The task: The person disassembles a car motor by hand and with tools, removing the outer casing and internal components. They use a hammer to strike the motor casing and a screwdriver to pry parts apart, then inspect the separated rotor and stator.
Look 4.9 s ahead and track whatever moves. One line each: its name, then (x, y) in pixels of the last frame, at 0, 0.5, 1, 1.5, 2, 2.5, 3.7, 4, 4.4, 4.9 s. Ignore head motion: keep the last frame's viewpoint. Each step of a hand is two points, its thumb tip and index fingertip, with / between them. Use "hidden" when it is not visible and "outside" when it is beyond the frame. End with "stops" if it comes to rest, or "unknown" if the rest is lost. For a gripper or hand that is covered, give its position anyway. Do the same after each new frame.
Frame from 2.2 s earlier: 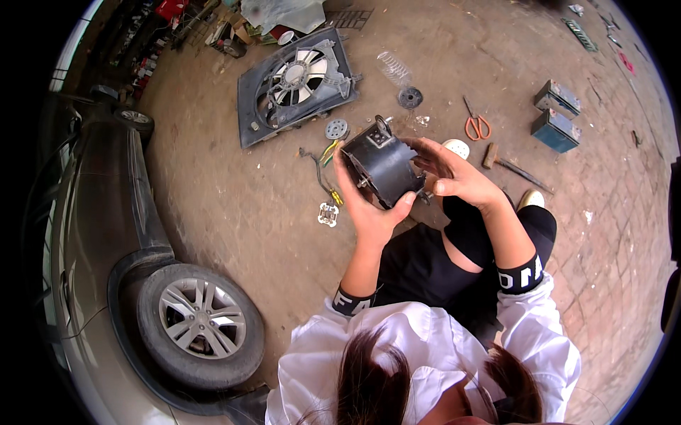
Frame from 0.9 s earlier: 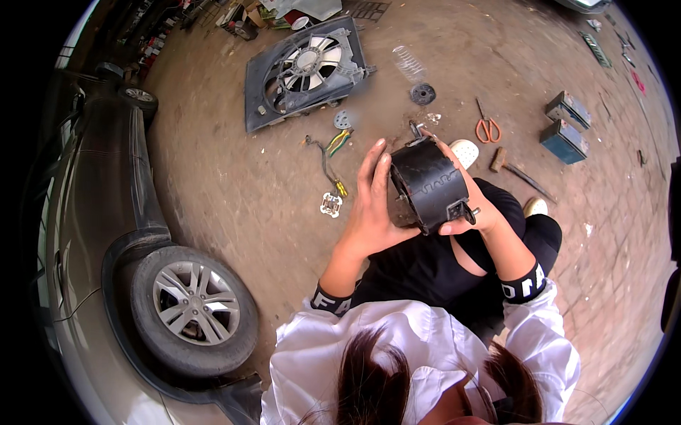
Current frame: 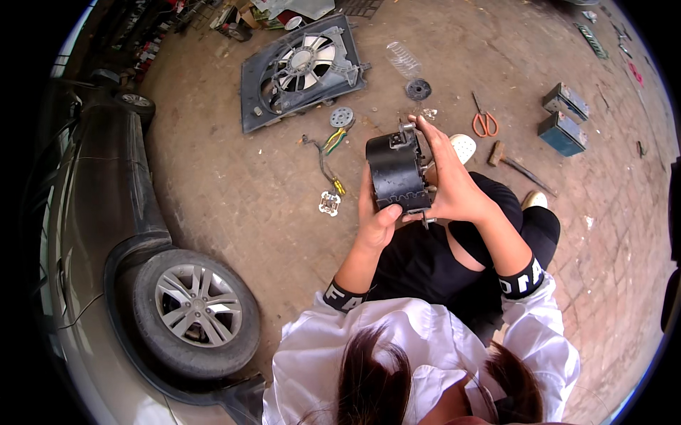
black cylindrical motor: (397, 172) (381, 157) (410, 183) (507, 148) (480, 127) (467, 125) (449, 135) (425, 156) (402, 171) (399, 170)
left hand: (399, 205)/(388, 155) (402, 196)/(322, 151) (435, 230)/(322, 180) (513, 191)/(463, 108) (487, 164)/(438, 105) (470, 163)/(426, 113) (433, 209)/(427, 206) (435, 210)/(433, 209) (426, 188)/(410, 187) (395, 173)/(391, 178)
right hand: (413, 209)/(421, 118) (433, 148)/(420, 136) (472, 200)/(453, 169) (515, 154)/(518, 123) (471, 131)/(491, 112) (459, 123)/(479, 106) (444, 137)/(463, 128) (417, 153)/(436, 146) (416, 152)/(429, 146) (404, 176)/(417, 165)

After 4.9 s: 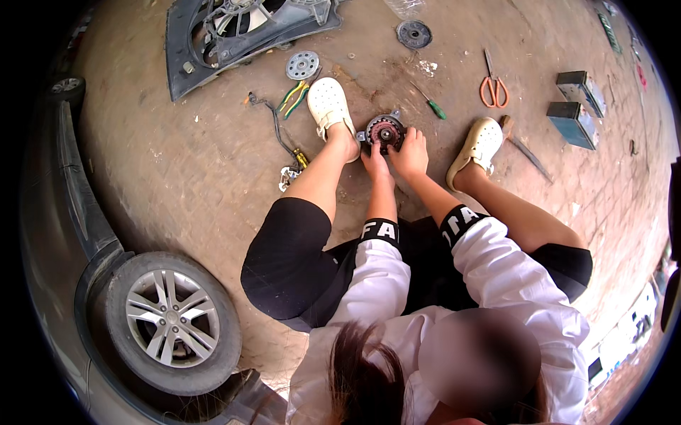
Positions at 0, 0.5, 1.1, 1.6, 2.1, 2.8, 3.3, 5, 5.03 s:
black cylindrical motor: (384, 134) (394, 126) (407, 113) (406, 113) (400, 108) (405, 115) (410, 121) (403, 110) (402, 111)
left hand: (380, 138)/(372, 140) (390, 134)/(371, 124) (402, 127)/(392, 102) (403, 130)/(391, 108) (410, 123)/(390, 116) (416, 128)/(391, 113) (418, 139)/(390, 124) (415, 122)/(392, 116) (417, 121)/(394, 116)
right hand: (394, 146)/(411, 133) (391, 150)/(399, 148) (395, 135)/(394, 133) (444, 105)/(451, 105) (509, 113)/(513, 112) (509, 167)/(514, 166) (521, 156)/(529, 148) stops

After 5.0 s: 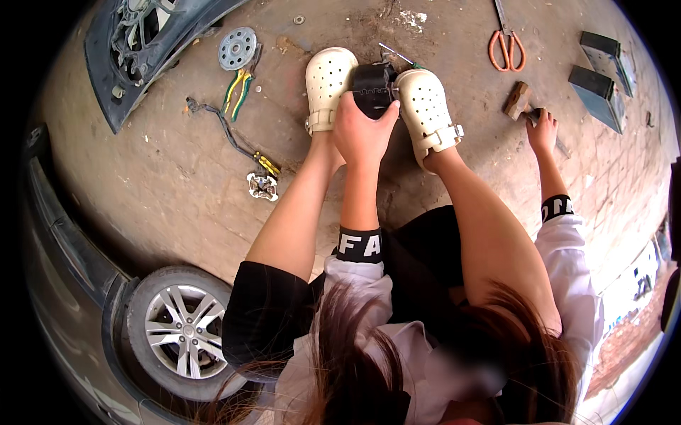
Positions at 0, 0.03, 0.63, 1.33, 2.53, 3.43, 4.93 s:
black cylindrical motor: (372, 89) (371, 91) (371, 98) (376, 97) (365, 84) (371, 68) (372, 105)
left hand: (392, 105)/(359, 102) (394, 105)/(360, 101) (394, 107)/(354, 104) (393, 106)/(356, 91) (387, 97)/(338, 86) (373, 90)/(337, 73) (354, 83)/(383, 80)
right hand: (528, 118)/(538, 108) (528, 118)/(538, 108) (529, 118)/(537, 106) (526, 117)/(536, 108) (521, 114)/(535, 106) (517, 116)/(534, 108) (390, 138)/(403, 94)

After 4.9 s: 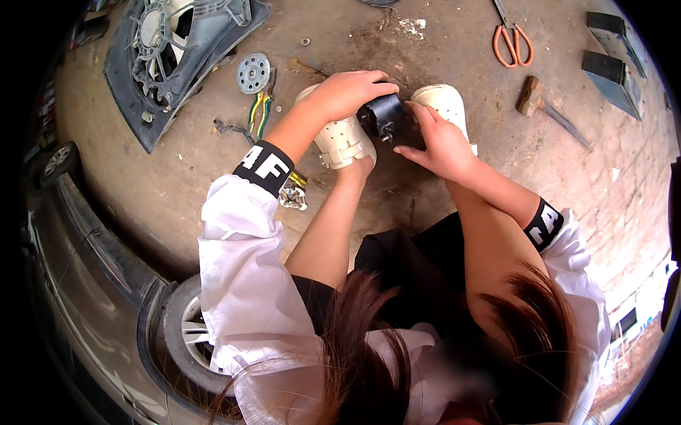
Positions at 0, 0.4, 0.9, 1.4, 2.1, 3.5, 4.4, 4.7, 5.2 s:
black cylindrical motor: (383, 116) (378, 112) (379, 100) stops
rusty hammer: (546, 108) (546, 108) (546, 108) (546, 108) (546, 108) (533, 136) (533, 128) stops
yellow and black screwdriver: (298, 178) (298, 178) (298, 178) (298, 178) (296, 184) (345, 146) (370, 96) (367, 98) (367, 101)
green-handled screwdriver: hidden hidden hidden hidden hidden hidden (406, 101) (422, 81) (447, 47)
left hand: (366, 96)/(394, 90) (364, 93)/(386, 85) (309, 88)/(321, 59) (278, 156)/(259, 149) (292, 168)/(278, 169) (348, 121)/(360, 128) (383, 120)/(360, 82) (374, 116)/(353, 84) (378, 115)/(358, 82)
right hand: (402, 147)/(412, 104) (388, 132)/(404, 111) (391, 123)/(407, 105) (548, 119)/(566, 107) (561, 119)/(562, 108) (525, 155)/(537, 149) (406, 116)/(407, 102) (400, 123)/(394, 113) (439, 53)/(446, 44)

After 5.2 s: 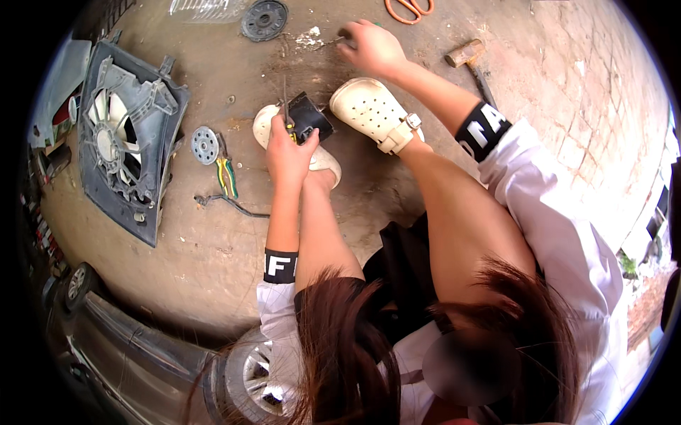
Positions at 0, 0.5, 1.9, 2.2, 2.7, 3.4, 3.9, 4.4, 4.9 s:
rusty hammer: (473, 69) (473, 69) (479, 72) (477, 73) (476, 73) (456, 84) (359, 138) (329, 208) (311, 225)
yellow and black screwdriver: (291, 127) (287, 111) (287, 164) (280, 167) (268, 162) (259, 148) (285, 140) (282, 149) (274, 150)
green-handled screwdriver: (340, 39) (354, 32) stops
left hand: (316, 131)/(286, 111) (319, 122)/(287, 105) (290, 157)/(297, 132) (284, 159)/(287, 135) (266, 152)/(277, 129) (274, 126)/(277, 124) (295, 120)/(289, 120) (291, 125)/(285, 123) (280, 127)/(285, 127)
right hand: (342, 47)/(346, 35) (393, 136)/(394, 116) (485, 105)/(492, 103) (480, 106)/(483, 109) (479, 98)/(489, 109) (467, 112)/(480, 121) (395, 151)/(422, 127) (371, 208)/(399, 166) (355, 225)/(382, 178)

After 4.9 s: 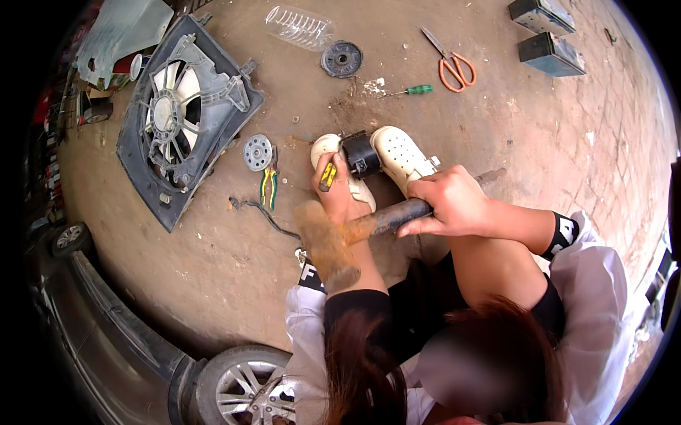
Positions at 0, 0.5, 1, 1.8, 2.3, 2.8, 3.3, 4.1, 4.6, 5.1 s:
rusty hammer: (372, 225) (372, 217) (374, 225) (378, 231) (369, 277) (362, 260) (375, 252) (394, 230) (392, 222) (392, 218)
yellow and black screwdriver: (330, 173) (328, 175) (334, 169) (320, 179) (326, 171) (334, 169) (309, 183) (281, 231) (275, 229) (270, 234)
left hand: (337, 156)/(340, 158) (335, 158)/(339, 159) (339, 154)/(342, 155) (327, 159)/(334, 163) (333, 153)/(338, 156) (338, 152)/(338, 152) (315, 164)/(323, 163) (239, 228)/(259, 235) (253, 217)/(257, 225) (255, 228)/(248, 222)
right hand: (401, 238)/(426, 206) (402, 226)/(430, 196) (405, 232)/(428, 202) (408, 232)/(427, 200) (399, 261)/(410, 217) (396, 258)/(418, 216) (407, 250)/(431, 212) (422, 235)/(429, 203) (417, 229)/(427, 200) (416, 225)/(429, 201)

